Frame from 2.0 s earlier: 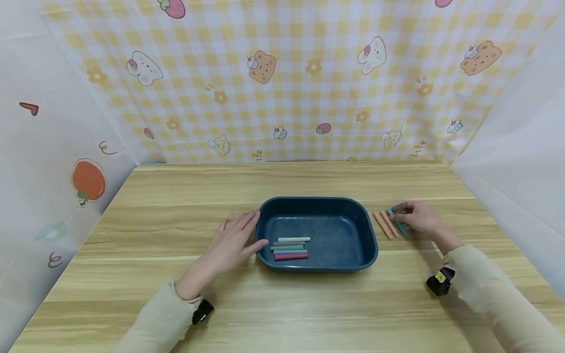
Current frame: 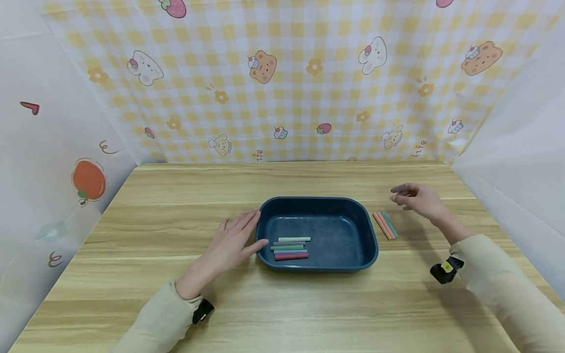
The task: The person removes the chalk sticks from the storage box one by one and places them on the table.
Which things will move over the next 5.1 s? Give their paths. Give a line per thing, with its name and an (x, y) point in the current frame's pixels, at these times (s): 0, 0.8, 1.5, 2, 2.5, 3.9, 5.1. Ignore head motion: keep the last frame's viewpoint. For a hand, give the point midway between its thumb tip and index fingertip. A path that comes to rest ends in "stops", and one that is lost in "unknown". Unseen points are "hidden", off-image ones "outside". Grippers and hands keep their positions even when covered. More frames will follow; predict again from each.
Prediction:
right hand: (391, 195) (371, 173) (334, 176) (311, 183) (293, 196) (283, 236) (279, 236)

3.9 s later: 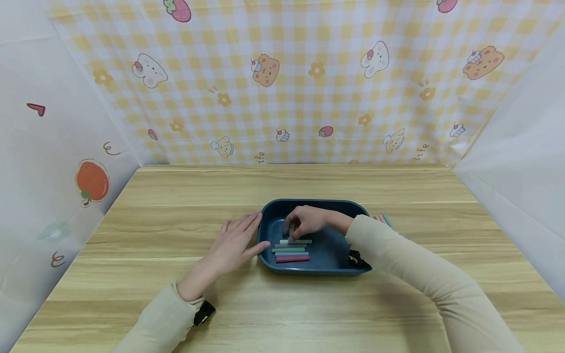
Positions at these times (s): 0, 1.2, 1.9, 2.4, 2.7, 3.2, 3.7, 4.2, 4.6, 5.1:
pale green chalk stick: (296, 241) (296, 238) (300, 226) (311, 218) (319, 213) (334, 206) (351, 200) (367, 198) (377, 200) (388, 206)
right hand: (284, 238) (281, 238) (285, 225) (294, 215) (302, 211) (318, 202) (336, 196) (354, 192) (364, 194) (376, 197)

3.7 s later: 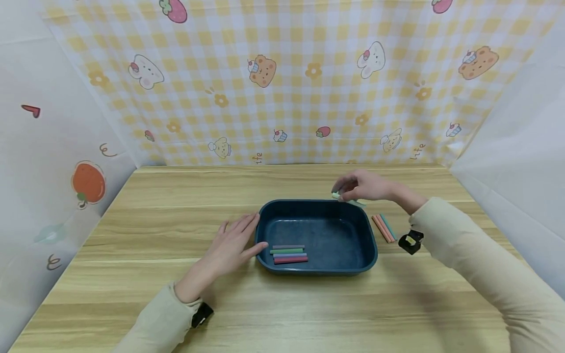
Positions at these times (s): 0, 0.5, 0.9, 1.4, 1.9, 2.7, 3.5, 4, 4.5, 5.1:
pale green chalk stick: (349, 200) (365, 198) (374, 200) (386, 206) (391, 214) (395, 224) stops
right hand: (334, 196) (351, 192) (361, 193) (373, 197) (380, 205) (387, 215) (388, 214) (387, 191) (374, 178) (344, 173)

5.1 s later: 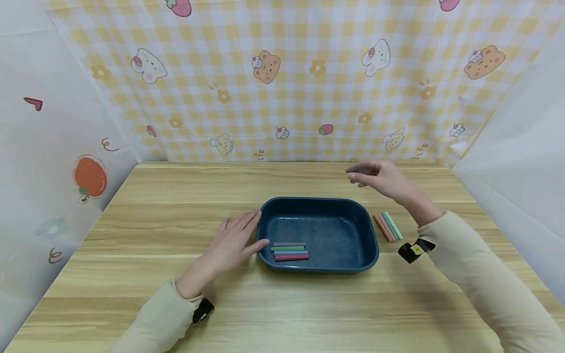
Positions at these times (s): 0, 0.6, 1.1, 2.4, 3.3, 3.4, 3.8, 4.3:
grayish purple chalk stick: (290, 244) (290, 244) (290, 244) (290, 245) (290, 244) (290, 243) (291, 236) (293, 227)
right hand: (347, 172) (311, 182) (291, 199) (280, 242) (279, 246) (279, 245) (280, 237) (284, 227)

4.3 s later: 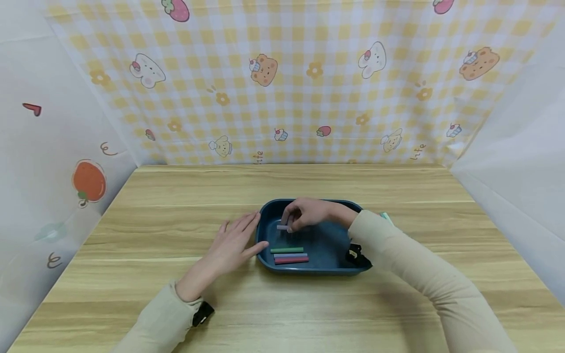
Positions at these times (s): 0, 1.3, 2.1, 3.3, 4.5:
grayish purple chalk stick: (292, 228) (325, 207) (355, 196) (388, 201) (399, 223)
right hand: (282, 229) (314, 206) (345, 193) (381, 196) (393, 217)

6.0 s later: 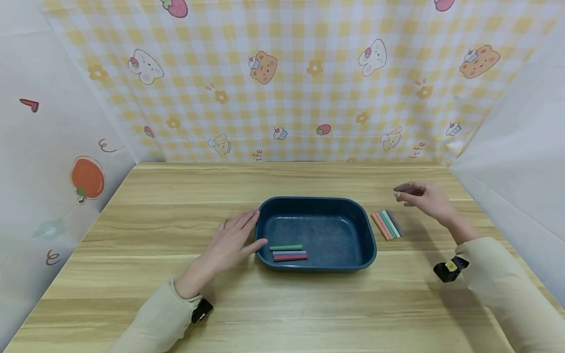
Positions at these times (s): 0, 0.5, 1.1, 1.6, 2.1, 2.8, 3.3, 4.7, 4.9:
right hand: (394, 193) (385, 184) (360, 188) (335, 188) (306, 192) (285, 207) (279, 226) (278, 253) (278, 251)

